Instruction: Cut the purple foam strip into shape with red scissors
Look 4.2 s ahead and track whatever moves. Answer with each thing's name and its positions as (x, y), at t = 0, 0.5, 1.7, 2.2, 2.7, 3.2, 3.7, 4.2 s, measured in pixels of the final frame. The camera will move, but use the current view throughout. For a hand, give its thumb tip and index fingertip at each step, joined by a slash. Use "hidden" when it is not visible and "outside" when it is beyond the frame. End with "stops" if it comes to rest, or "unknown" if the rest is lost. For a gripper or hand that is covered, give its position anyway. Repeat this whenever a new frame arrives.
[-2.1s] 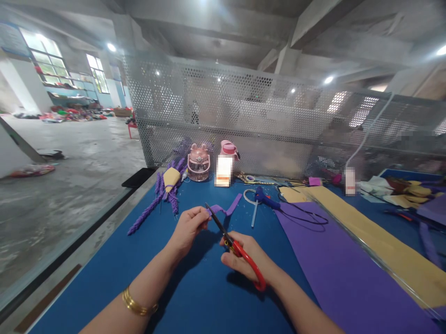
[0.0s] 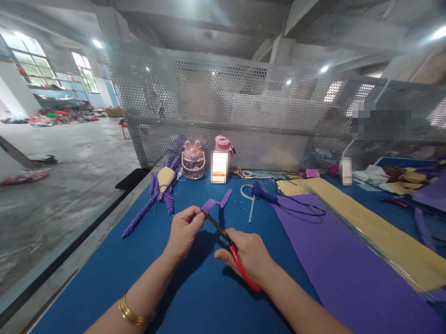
right hand: (213, 252)/(226, 244) (217, 246)/(228, 244) (216, 246)/(227, 244) (211, 253)/(226, 243) (216, 248)/(226, 245) (218, 243)/(227, 250) (220, 241)/(228, 252) (221, 242)/(232, 254)

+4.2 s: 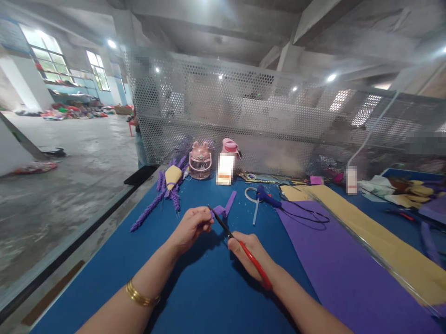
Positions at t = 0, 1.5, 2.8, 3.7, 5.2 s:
right hand: (228, 241)/(237, 253) (223, 247)/(226, 248) stops

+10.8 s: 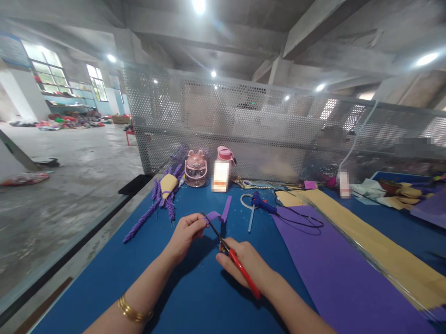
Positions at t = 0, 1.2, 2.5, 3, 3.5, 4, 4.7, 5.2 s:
right hand: (219, 256)/(221, 256) (219, 256)/(221, 256) (222, 244)/(225, 254) (224, 245)/(220, 253) (224, 248)/(217, 258) (222, 244)/(215, 245) (221, 249)/(215, 245) (224, 249)/(215, 244)

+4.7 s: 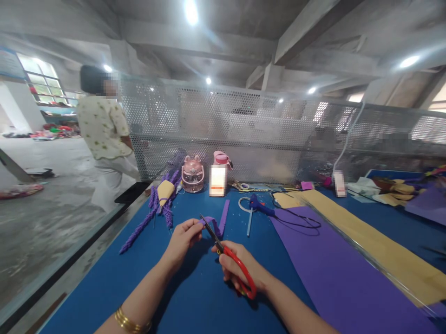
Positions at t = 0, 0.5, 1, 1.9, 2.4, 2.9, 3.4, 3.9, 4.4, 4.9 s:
red-handled scissors: (224, 251) (224, 251) (225, 250) (224, 249) (223, 247) (223, 248) (225, 244) (227, 242) (224, 240) (228, 246)
purple foam strip: (215, 222) (215, 217) (215, 217) (214, 218) (215, 217) (215, 218) (218, 215) (220, 212) (216, 214) (217, 216)
left hand: (204, 223)/(202, 231) (206, 223)/(205, 233) (206, 221)/(206, 232) (206, 222)/(204, 232) (206, 222)/(203, 233) (204, 223)/(203, 233) (211, 219)/(208, 228) (212, 216)/(211, 227) (207, 217)/(204, 229) (209, 223)/(205, 230)
right hand: (219, 255)/(213, 251) (223, 255)/(213, 250) (222, 252)/(213, 250) (221, 245)/(212, 248) (220, 247)/(213, 249) (218, 247)/(213, 251) (222, 241)/(214, 245) (225, 236)/(215, 242) (220, 232)/(214, 243) (227, 241)/(216, 248)

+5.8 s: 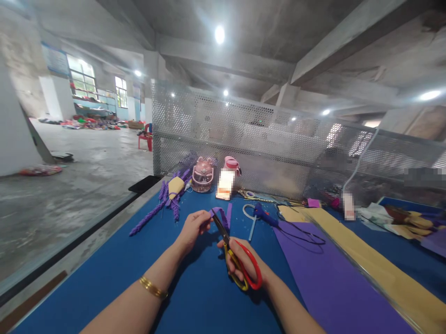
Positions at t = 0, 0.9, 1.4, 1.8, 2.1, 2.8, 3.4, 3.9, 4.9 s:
left hand: (213, 213)/(212, 222) (211, 213)/(210, 222) (207, 211)/(207, 220) (204, 210)/(205, 217) (202, 208)/(203, 216) (203, 208)/(203, 216) (211, 215)/(210, 223) (219, 220)/(216, 229) (216, 222)/(216, 229)
right hand: (232, 238)/(217, 246) (227, 247)/(221, 245) (222, 241)/(221, 246) (225, 247)/(221, 245) (226, 248)/(219, 248) (238, 243)/(223, 246) (228, 244)/(225, 253) (228, 244)/(223, 250) (218, 253)/(226, 246)

